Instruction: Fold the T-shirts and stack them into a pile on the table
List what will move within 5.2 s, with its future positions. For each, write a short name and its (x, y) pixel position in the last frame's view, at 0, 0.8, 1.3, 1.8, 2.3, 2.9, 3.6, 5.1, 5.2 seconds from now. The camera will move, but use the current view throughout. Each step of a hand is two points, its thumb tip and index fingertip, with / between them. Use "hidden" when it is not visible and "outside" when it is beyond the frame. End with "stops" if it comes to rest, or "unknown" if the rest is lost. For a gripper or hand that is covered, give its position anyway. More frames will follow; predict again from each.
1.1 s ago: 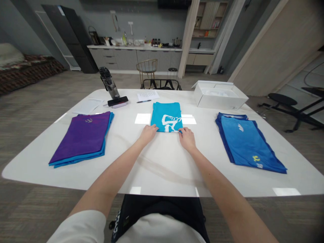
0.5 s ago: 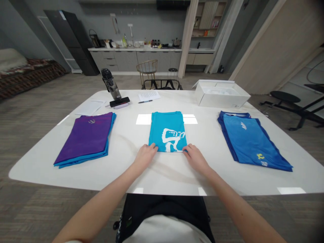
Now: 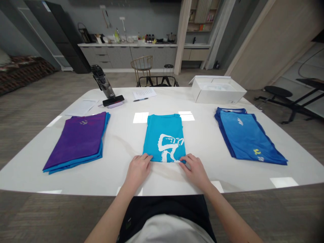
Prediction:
turquoise T-shirt with white print: (165, 138) (165, 137) (168, 139) (195, 144) (244, 137) (246, 126) (245, 127) (248, 132) (248, 132)
left hand: (147, 161)/(152, 157) (154, 122)/(149, 118) (164, 120)/(164, 117) (198, 124)/(198, 117) (236, 119)/(231, 112) (235, 107)/(232, 105) (237, 144)/(236, 141) (146, 137)/(149, 136) (129, 136)/(132, 134)
right hand: (181, 162)/(180, 162) (175, 123)/(178, 122) (186, 124)/(183, 122) (227, 133)/(220, 127) (273, 115)/(267, 115) (270, 106)/(265, 105) (255, 144)/(250, 141) (157, 138)/(155, 139) (144, 140)/(142, 140)

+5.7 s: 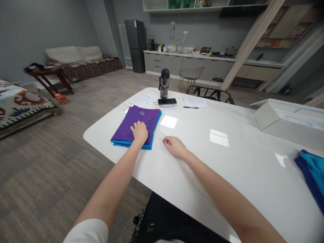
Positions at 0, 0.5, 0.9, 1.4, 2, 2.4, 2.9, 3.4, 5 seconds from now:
purple T-shirt with pink sleeve: (137, 124) (155, 122) (207, 140) (230, 155) (231, 161) (230, 159) (224, 165) (221, 165) (212, 158)
left hand: (145, 126)/(144, 126) (181, 134)/(183, 135) (250, 178)/(250, 181) (235, 158)/(231, 153) (227, 145)/(226, 137) (227, 136)/(229, 134) (228, 145)/(226, 144) (224, 145)/(222, 145) (177, 118)/(174, 120)
right hand: (165, 142)/(163, 143) (196, 142)/(193, 142) (248, 156)/(244, 156) (242, 162)/(241, 154) (246, 170)/(242, 163) (235, 178)/(236, 179) (242, 166)/(238, 168) (240, 153)/(240, 154) (215, 139)/(215, 137)

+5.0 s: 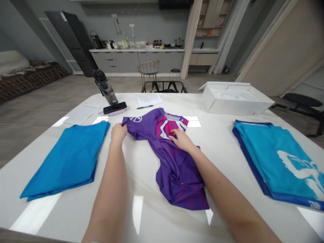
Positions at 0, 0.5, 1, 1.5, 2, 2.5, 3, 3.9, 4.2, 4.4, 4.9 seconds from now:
purple T-shirt with pink sleeve: (172, 155) (173, 154) (170, 154) (173, 151) (181, 147) (182, 148) (182, 145) (178, 139) (178, 140) (178, 140) (177, 144)
left hand: (126, 125)/(126, 127) (147, 130)/(147, 126) (143, 129)/(139, 124) (143, 129)/(139, 125) (142, 130)/(138, 124) (148, 127)/(144, 121) (156, 124)/(150, 119) (156, 118)/(152, 114) (162, 123)/(163, 123) (182, 146)/(181, 144) (175, 163)/(175, 164)
right hand: (169, 136)/(170, 133) (173, 132)/(172, 129) (151, 132)/(152, 132) (197, 125)/(198, 127) (234, 136)/(239, 135) (198, 130)/(196, 127) (184, 120)/(186, 117) (177, 128)/(178, 124) (180, 144)/(182, 139) (182, 153)/(185, 148) (185, 169)/(180, 167)

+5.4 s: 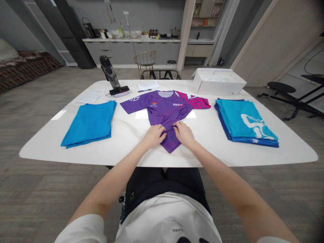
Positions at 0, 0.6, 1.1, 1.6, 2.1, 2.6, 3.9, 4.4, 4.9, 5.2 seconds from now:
purple T-shirt with pink sleeve: (166, 115) (167, 119) (164, 125) (165, 128) (165, 130) (165, 131) stops
left hand: (165, 134)/(165, 133) (157, 144)/(161, 144) (136, 152)/(138, 152) (164, 153)/(162, 149) (126, 151)/(130, 149) (156, 142)/(157, 134) (163, 122)/(161, 115) (159, 114)/(157, 108) (159, 103)/(156, 101) (159, 101)/(155, 98)
right hand: (174, 127)/(173, 126) (182, 140)/(181, 138) (191, 147)/(192, 148) (184, 148)/(181, 144) (212, 150)/(208, 145) (188, 141)/(187, 134) (174, 123)/(175, 116) (178, 111)/(181, 107) (173, 103)/(176, 100) (173, 100)/(176, 98)

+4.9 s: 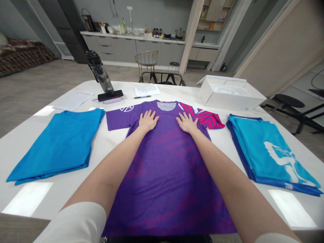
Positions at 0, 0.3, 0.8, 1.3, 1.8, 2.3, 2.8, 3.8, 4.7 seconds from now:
left hand: (159, 116)/(155, 112) (159, 113)/(154, 108) (150, 110)/(150, 105) (165, 118)/(161, 112) (165, 118)/(161, 112) (168, 135)/(165, 126) unknown
right hand: (177, 117)/(179, 113) (176, 113)/(179, 109) (182, 111)/(185, 107) (166, 117)/(169, 112) (171, 130)/(173, 122) (173, 134)/(176, 125) unknown

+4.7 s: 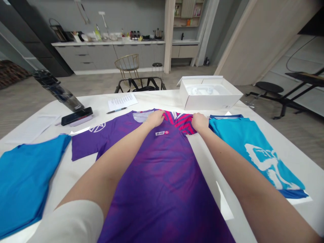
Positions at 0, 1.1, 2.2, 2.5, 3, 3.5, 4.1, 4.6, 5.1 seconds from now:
purple T-shirt with pink sleeve: (154, 169) (139, 168) (134, 168) (135, 167) (133, 167) (134, 173) (133, 180) (129, 185) (117, 204)
left hand: (162, 117)/(164, 114) (137, 112)/(145, 120) (124, 117)/(127, 118) (120, 115)/(122, 117) (114, 117)/(114, 113) (134, 133)/(134, 125) (148, 166)/(151, 153) (148, 170)/(153, 158) (164, 228)/(169, 215)
right hand: (193, 118)/(193, 118) (145, 107)/(143, 108) (158, 112)/(156, 107) (156, 109)/(154, 105) (152, 109)/(150, 106) (148, 125)/(149, 120) (157, 170)/(153, 161) (166, 199)/(165, 183) (173, 242)/(174, 220)

